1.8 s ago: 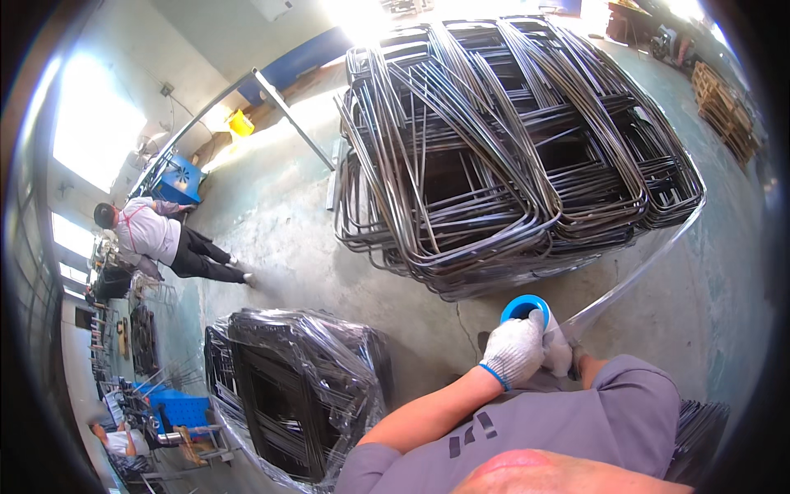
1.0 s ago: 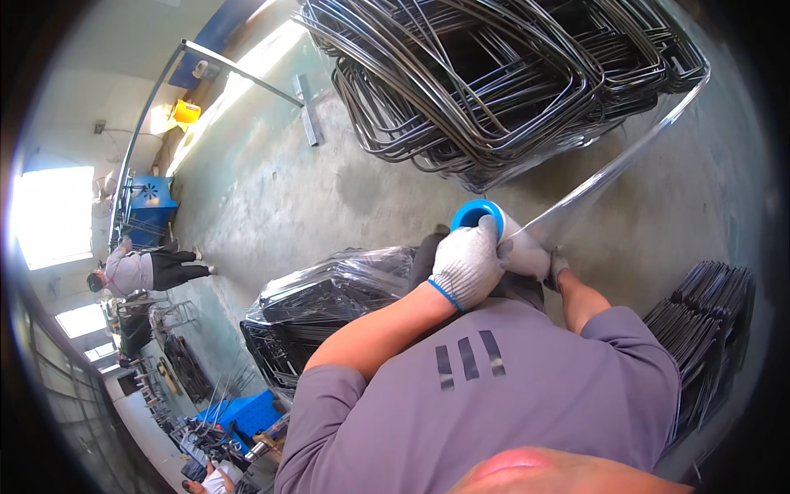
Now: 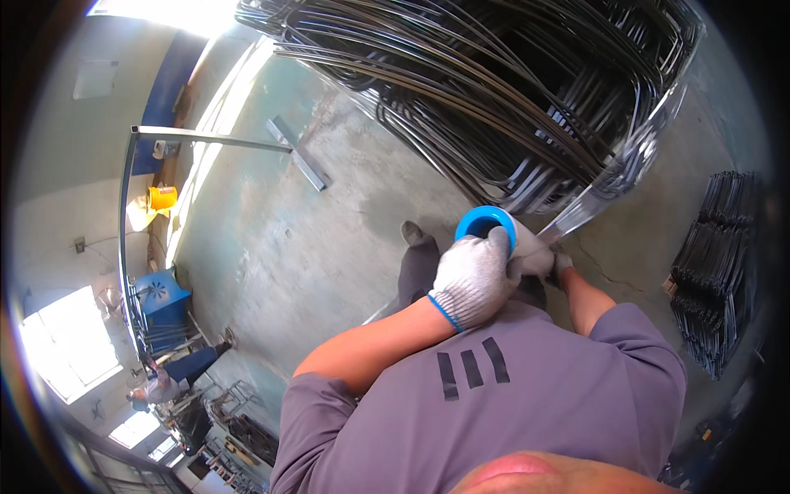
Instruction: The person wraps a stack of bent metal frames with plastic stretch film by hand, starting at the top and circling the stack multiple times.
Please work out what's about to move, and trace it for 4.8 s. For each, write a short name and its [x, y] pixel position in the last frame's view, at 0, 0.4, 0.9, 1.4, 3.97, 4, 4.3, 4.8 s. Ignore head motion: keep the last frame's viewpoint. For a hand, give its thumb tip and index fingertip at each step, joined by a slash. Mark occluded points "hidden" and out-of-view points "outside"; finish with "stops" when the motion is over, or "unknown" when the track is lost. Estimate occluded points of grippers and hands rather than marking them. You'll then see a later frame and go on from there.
stretch film roll with blue end caps: [520, 245] [470, 236] [409, 187] [339, 149] outside outside outside outside
left hand: [513, 261]/[495, 250] [412, 223]/[401, 207] [325, 172]/[324, 156] [260, 108]/[265, 100] outside outside outside outside
right hand: [553, 243]/[545, 250] [513, 246]/[504, 253] [445, 210]/[434, 217] [385, 176]/[374, 182] [282, 32]/[285, 35] [284, 28]/[286, 30] [284, 14]/[287, 15] outside

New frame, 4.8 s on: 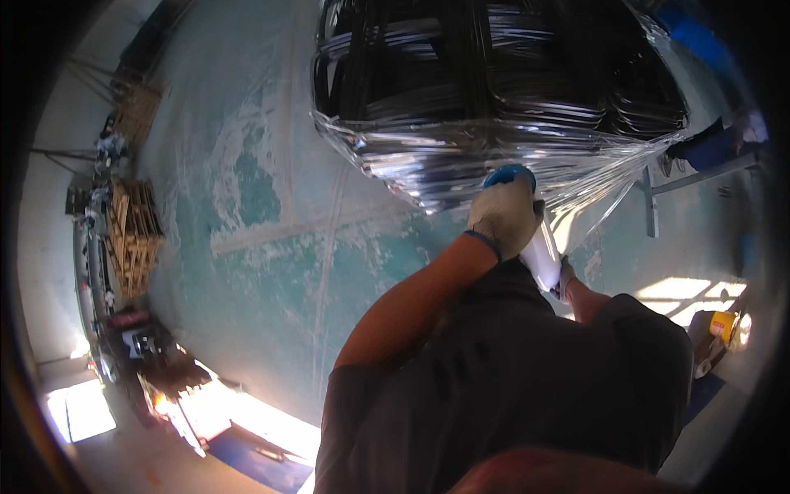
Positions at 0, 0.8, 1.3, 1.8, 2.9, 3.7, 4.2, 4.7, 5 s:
stretch film roll with blue end caps: [535, 241] [387, 213] [320, 160] [303, 110] outside outside outside outside outside
left hand: [538, 197]/[520, 192] [322, 153]/[320, 151] [265, 105]/[268, 98] [270, 54]/[275, 50] outside outside outside outside outside
right hand: [564, 258]/[545, 268] [442, 259]/[430, 267] [360, 217]/[354, 223] [323, 171]/[319, 178] [328, 34]/[327, 43] outside outside outside outside

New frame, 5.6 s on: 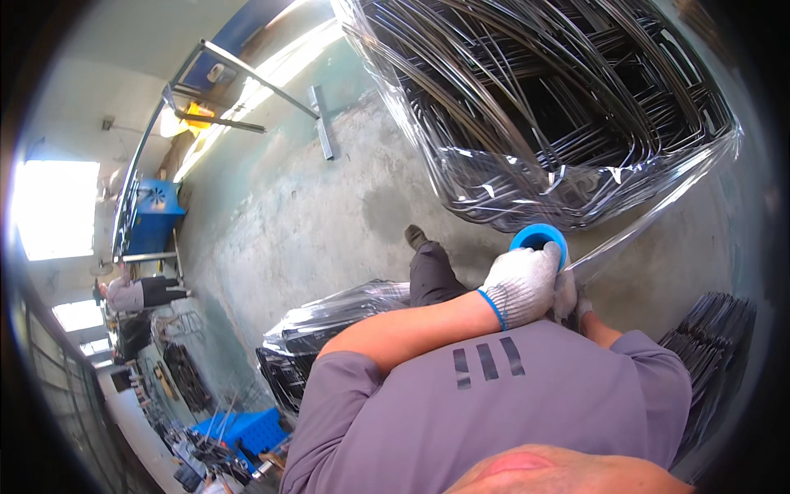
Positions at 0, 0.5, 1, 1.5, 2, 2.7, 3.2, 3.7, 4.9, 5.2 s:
stretch film roll with blue end caps: [557, 274] [465, 246] [413, 186] [371, 121] [335, 71] [338, 15] outside outside outside outside
left hand: [553, 284]/[544, 264] [406, 207]/[401, 195] [347, 134]/[352, 126] [311, 67]/[321, 63] [300, 18]/[310, 16] outside outside outside outside outside
right hand: [573, 275]/[558, 287] [501, 275]/[488, 283] [441, 244]/[432, 251] [392, 179]/[388, 188] [348, 119]/[348, 125] [356, 45]/[357, 51] [353, 10]/[361, 12] outside outside outside

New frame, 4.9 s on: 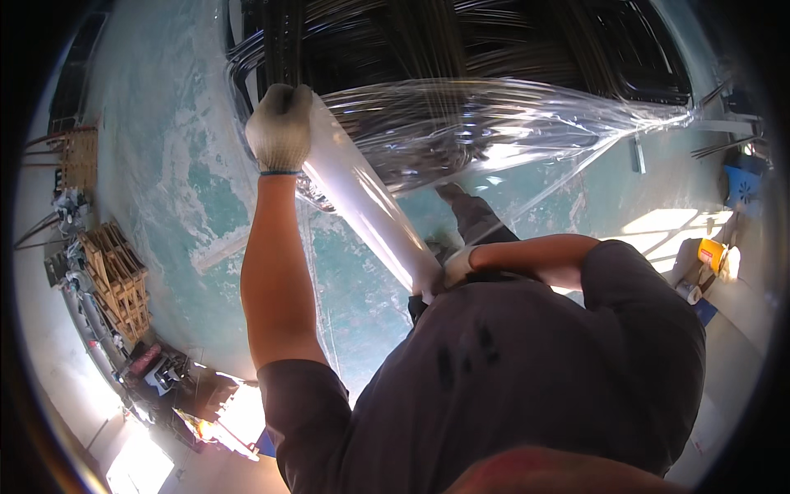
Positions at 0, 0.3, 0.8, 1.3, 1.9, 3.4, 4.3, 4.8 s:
stretch film roll with blue end caps: [362, 195] [353, 188] [353, 187] [358, 184] [360, 189] [357, 187] [357, 191] [346, 238]
left hand: [304, 87]/[295, 93] [300, 86]/[295, 93] [306, 86]/[298, 95] [304, 79]/[301, 72] [309, 69]/[304, 80] [285, 83]/[296, 75] [289, 87]/[286, 92] [311, 129]/[306, 138]
right hand: [443, 289]/[450, 284] [371, 135]/[361, 71] [374, 11]/[372, 4] [419, 211]/[397, 194] [508, 176]/[501, 177] [566, 177]/[568, 176] [431, 216]/[426, 201] [378, 240]/[373, 236]

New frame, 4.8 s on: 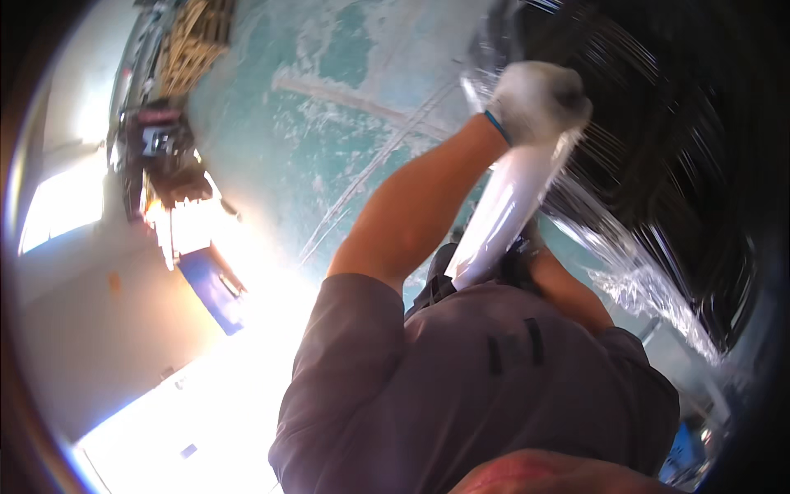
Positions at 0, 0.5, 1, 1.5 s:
stretch film roll with blue end caps: [512, 191] [261, 190] [191, 200] [150, 233]
left hand: [580, 104]/[566, 102] [236, 111]/[238, 112] [172, 168]/[174, 171] [139, 235]/[139, 237]
right hand: [488, 209]/[482, 201] [328, 173]/[325, 185] [240, 198]/[244, 199] [216, 215]/[224, 220]

